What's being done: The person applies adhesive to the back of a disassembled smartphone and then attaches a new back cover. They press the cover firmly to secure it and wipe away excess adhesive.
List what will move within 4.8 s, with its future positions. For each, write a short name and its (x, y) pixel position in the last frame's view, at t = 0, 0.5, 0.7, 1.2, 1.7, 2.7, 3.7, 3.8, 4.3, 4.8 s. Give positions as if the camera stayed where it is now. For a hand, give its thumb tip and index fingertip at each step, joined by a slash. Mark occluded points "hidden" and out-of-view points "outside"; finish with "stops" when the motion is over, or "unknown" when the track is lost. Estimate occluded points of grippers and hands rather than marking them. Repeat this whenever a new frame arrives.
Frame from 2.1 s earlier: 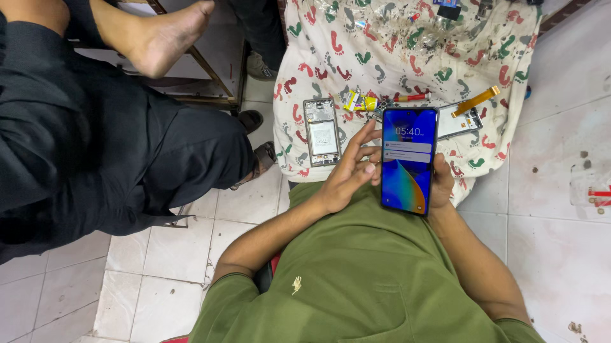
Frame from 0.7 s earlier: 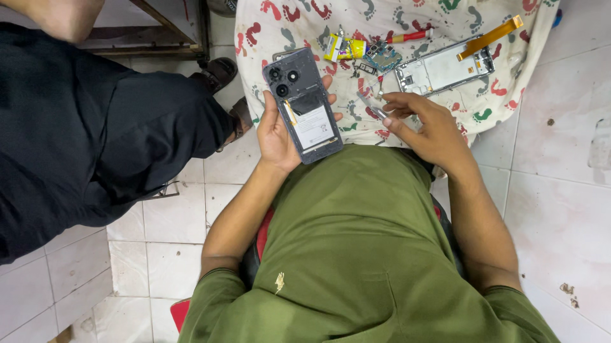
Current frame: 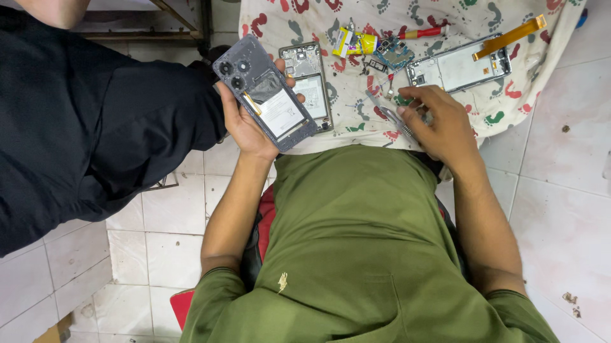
dark smartphone with exposed battery: (264, 93) (298, 108) (299, 112) (305, 108) (299, 115) (292, 108) (320, 122) (323, 122) (334, 145) (333, 146)
yellow glue tube with blue nozzle: (356, 43) (356, 43) (356, 43) (356, 43) (356, 43) (409, 12) (424, 90) (419, 103) (410, 136) (409, 141)
left hand: (218, 86)/(264, 57) (255, 92)/(307, 71) (257, 90)/(304, 69) (258, 99)/(299, 63) (257, 101)/(309, 79) (250, 89)/(304, 65) (281, 100)/(332, 81) (286, 105)/(314, 78) (352, 153)/(350, 135) (352, 154)/(347, 128)
right hand: (401, 110)/(403, 92) (402, 83)/(410, 84) (383, 94)/(384, 84) (348, 143)/(341, 117) outside outside (443, 87)/(436, 77) (438, 102)/(434, 85) (420, 146)/(421, 130) (423, 148)/(425, 136)

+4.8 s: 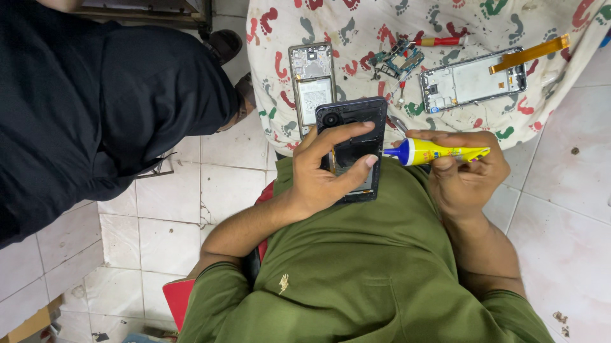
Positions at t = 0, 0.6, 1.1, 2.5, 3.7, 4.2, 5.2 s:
dark smartphone with exposed battery: (349, 150) (349, 149) (344, 143) (343, 138) (340, 136) (344, 135) (348, 135)
yellow glue tube with blue nozzle: (432, 152) (430, 148) (421, 168) (409, 149) (392, 167) (395, 166) (416, 117)
left hand: (369, 159)/(366, 132) (373, 160)/(368, 144) (367, 154)/(364, 143) (354, 153)/(352, 140) (355, 146)/(355, 133) (349, 153)/(351, 141) (354, 142)/(349, 140)
right hand: (444, 158)/(445, 143) (446, 151)/(439, 136) (414, 172)/(431, 159) (413, 155)/(417, 139) (391, 189)/(380, 180) (400, 186)/(394, 171) (409, 124)/(426, 107)

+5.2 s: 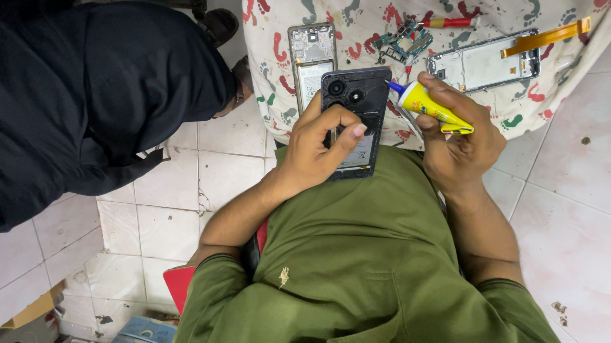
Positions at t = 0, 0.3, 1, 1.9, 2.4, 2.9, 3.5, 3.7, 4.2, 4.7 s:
yellow glue tube with blue nozzle: (430, 106) (421, 101) (417, 99) (416, 93) (414, 91) (408, 95) (406, 93) (406, 91) (402, 93) (396, 93)
left hand: (359, 130)/(354, 128) (367, 139)/(359, 130) (370, 144)/(364, 132) (372, 144)/(368, 131) (372, 144)/(370, 131) (372, 145)/(371, 131) (373, 145)/(375, 129) (374, 145)/(375, 131) stops
right hand: (419, 112)/(439, 94) (410, 101)/(430, 89) (407, 97)/(423, 84) (405, 92)/(421, 78) (399, 94)/(417, 79) (397, 93)/(412, 79) (393, 95)/(409, 79) (393, 94)/(408, 78) (390, 94)/(405, 78) (383, 95)/(400, 78)

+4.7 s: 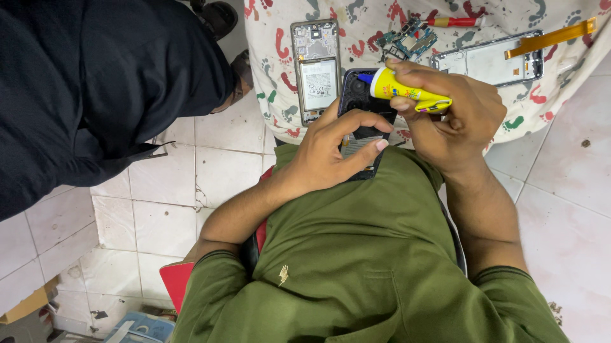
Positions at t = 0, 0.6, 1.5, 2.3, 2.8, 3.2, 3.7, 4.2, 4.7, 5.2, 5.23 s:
dark smartphone with exposed battery: (365, 124) (365, 122) (367, 121) (369, 121) (370, 119) (368, 115) (367, 113) (361, 103) (352, 94) (345, 88) (344, 88)
yellow glue tube with blue nozzle: (403, 90) (397, 92) (393, 102) (390, 110) (393, 109) (384, 118) (378, 124) (373, 131) (371, 134) (367, 138) (366, 139)
left hand: (381, 146)/(384, 127) (382, 146)/(385, 126) (380, 146)/(384, 123) (382, 147)/(389, 125) (371, 165)/(332, 90) (362, 159)/(329, 71) (336, 154)/(328, 66) (323, 147)/(321, 60) (311, 147)/(301, 62) (303, 144)/(290, 58) (302, 144)/(289, 58)
right hand: (390, 91)/(407, 74) (388, 93)/(403, 77) (394, 108)/(397, 91) (392, 113)/(394, 96) (388, 112)/(396, 96) (379, 122)/(385, 105) (374, 131)/(379, 115) (369, 136)/(375, 119) (365, 143)/(372, 124) (364, 148)/(369, 129) (364, 148)/(368, 130)

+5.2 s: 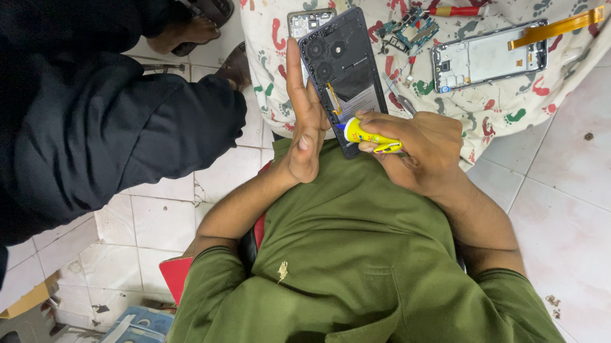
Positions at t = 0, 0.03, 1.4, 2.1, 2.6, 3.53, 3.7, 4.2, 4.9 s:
dark smartphone with exposed battery: (345, 83) (344, 83) (321, 63) (315, 62) (316, 61) (323, 67) (327, 73) (334, 79) (346, 87)
yellow glue tube with blue nozzle: (368, 134) (367, 135) (368, 144) (376, 137) (389, 128) (415, 109) (416, 109) (415, 106) (422, 98)
left hand: (302, 140)/(289, 52) (301, 141)/(288, 52) (266, 119)/(250, 39) (252, 115)/(240, 37) (250, 111)/(241, 35) (264, 110)/(251, 33) (269, 111)/(260, 34) (273, 116)/(271, 36) (284, 119)/(292, 39)
right hand: (364, 145)/(369, 126) (364, 145)/(369, 126) (365, 152)/(367, 132) (374, 146)/(375, 127) (390, 135)/(392, 115) (404, 109)/(416, 97) (406, 109)/(417, 96) (404, 105)/(417, 92) (414, 99)/(426, 87)

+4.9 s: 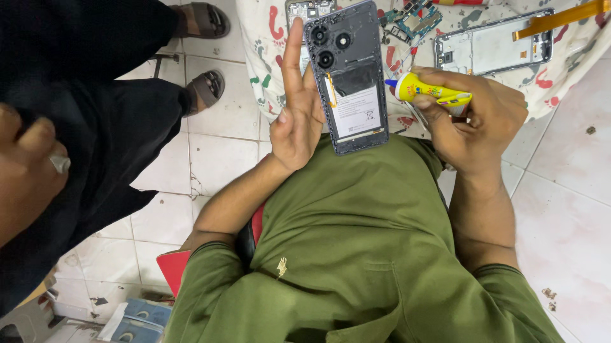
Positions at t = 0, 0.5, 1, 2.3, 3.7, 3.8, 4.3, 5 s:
dark smartphone with exposed battery: (348, 79) (349, 80) (357, 92) (362, 99) (361, 96) stops
yellow glue tube with blue nozzle: (427, 91) (429, 90) (441, 82) (444, 53) (405, 67) (403, 70) (394, 67) (396, 80)
left hand: (284, 113)/(291, 27) (284, 110)/(300, 29) (286, 108)/(315, 28) (294, 113)/(324, 35) (300, 114)/(328, 33) (300, 114)/(328, 32) (303, 110)/(329, 32) (301, 113)/(323, 30)
right hand: (418, 92)/(431, 79) (421, 88)/(436, 74) (434, 83)/(446, 68) (431, 54)/(451, 37) (396, 67)/(408, 53) (394, 70)/(407, 56) (390, 71)/(401, 53) (384, 84)/(397, 65)

